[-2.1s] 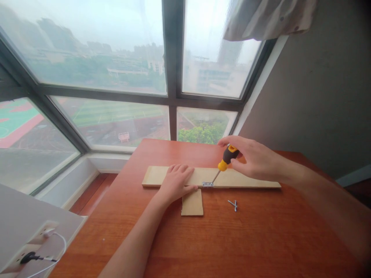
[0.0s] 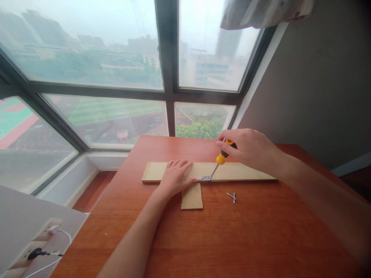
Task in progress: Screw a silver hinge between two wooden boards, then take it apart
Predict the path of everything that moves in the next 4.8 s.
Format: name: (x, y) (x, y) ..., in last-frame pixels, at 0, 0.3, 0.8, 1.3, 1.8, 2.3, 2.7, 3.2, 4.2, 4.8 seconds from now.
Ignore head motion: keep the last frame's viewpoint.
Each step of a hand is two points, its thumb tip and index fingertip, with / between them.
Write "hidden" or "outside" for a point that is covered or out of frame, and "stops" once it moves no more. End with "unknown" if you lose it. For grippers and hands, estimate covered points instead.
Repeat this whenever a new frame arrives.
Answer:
right hand: (222, 143)/(222, 145) (222, 147)/(218, 141) (219, 141)/(220, 144) (224, 143)/(219, 137) (228, 146)/(218, 139) (219, 140)/(229, 136) (226, 145)/(219, 136) (225, 142)/(222, 136) (226, 139)/(217, 132) (226, 136)/(215, 132)

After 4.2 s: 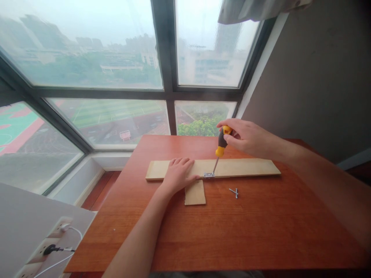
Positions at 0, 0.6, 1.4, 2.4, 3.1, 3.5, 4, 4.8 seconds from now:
yellow and black screwdriver: (220, 151) (219, 151) (223, 153) (224, 154) (221, 152) (223, 153) (222, 153) (231, 151)
right hand: (226, 136)/(217, 129) (226, 132)/(216, 129) (225, 133)/(229, 136) (220, 137)/(223, 137) (227, 144)/(217, 136) (226, 141)/(219, 137) (224, 144)/(213, 131) (238, 127)/(236, 125)

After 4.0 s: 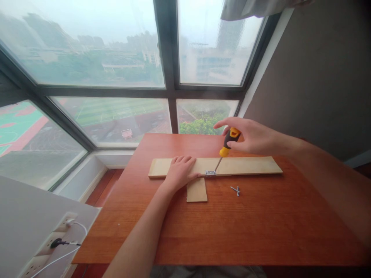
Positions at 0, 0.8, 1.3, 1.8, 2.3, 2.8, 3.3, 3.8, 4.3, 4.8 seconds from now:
yellow and black screwdriver: (224, 151) (233, 149) (235, 168) (232, 170) (235, 169) (232, 168) (232, 169) (234, 168) (245, 172) (262, 190)
silver screw: (215, 171) (215, 171) (215, 171) (214, 172) (216, 170) (214, 170) (214, 170) (215, 172) (222, 172) (236, 187)
right hand: (227, 142)/(215, 129) (240, 125)/(238, 124) (213, 164)/(219, 167) (216, 170)/(216, 172) (220, 170)/(218, 170) (216, 168)/(215, 169) (217, 169)/(216, 170) (219, 169)/(216, 170) (229, 171)/(226, 173) (243, 186)/(243, 188)

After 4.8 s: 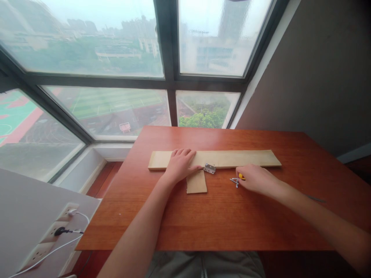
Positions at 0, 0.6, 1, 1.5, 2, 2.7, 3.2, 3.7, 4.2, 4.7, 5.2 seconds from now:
yellow and black screwdriver: (260, 182) (259, 169) (238, 152) (218, 146) (217, 148) (215, 145) stops
right hand: (241, 178)/(241, 181) (243, 165)/(233, 159) (234, 130)/(232, 126) (219, 123)/(220, 122) (216, 127)/(217, 125) (219, 134)/(211, 124) (214, 137)/(204, 125) (212, 132)/(211, 128) (216, 135)/(208, 129) (216, 135)/(209, 126) (218, 139)/(208, 129)

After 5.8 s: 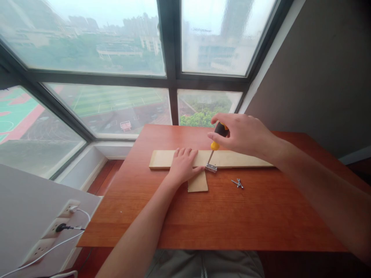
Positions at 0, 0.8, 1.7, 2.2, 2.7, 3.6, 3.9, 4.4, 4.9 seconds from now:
yellow and black screwdriver: (215, 144) (215, 145) (217, 145) (216, 145) (228, 146) (231, 164) (230, 163) stops
left hand: (204, 167)/(198, 153) (204, 167)/(198, 152) (204, 167)/(198, 153) (204, 168)/(198, 152) (204, 168)/(199, 153) (204, 168)/(198, 154) (204, 168)/(199, 154) (211, 169)/(210, 167) (209, 169)/(206, 173)
right hand: (214, 133)/(213, 125) (217, 134)/(210, 121) (216, 131)/(214, 124) (214, 133)/(215, 126) (209, 144)/(215, 152) (210, 164)/(211, 165) (214, 160)/(214, 164) (216, 162)/(214, 165) (215, 164)/(213, 168)

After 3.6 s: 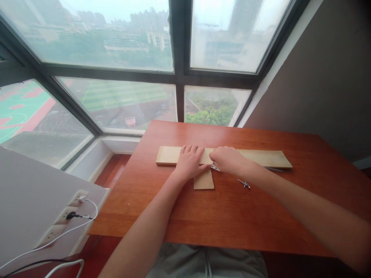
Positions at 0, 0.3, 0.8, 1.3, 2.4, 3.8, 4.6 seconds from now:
left hand: (209, 166)/(204, 151) (210, 165)/(205, 151) (217, 167)/(216, 165) (215, 167)/(211, 171) (215, 163)/(215, 165) (217, 161)/(217, 164) (218, 159)/(215, 163)

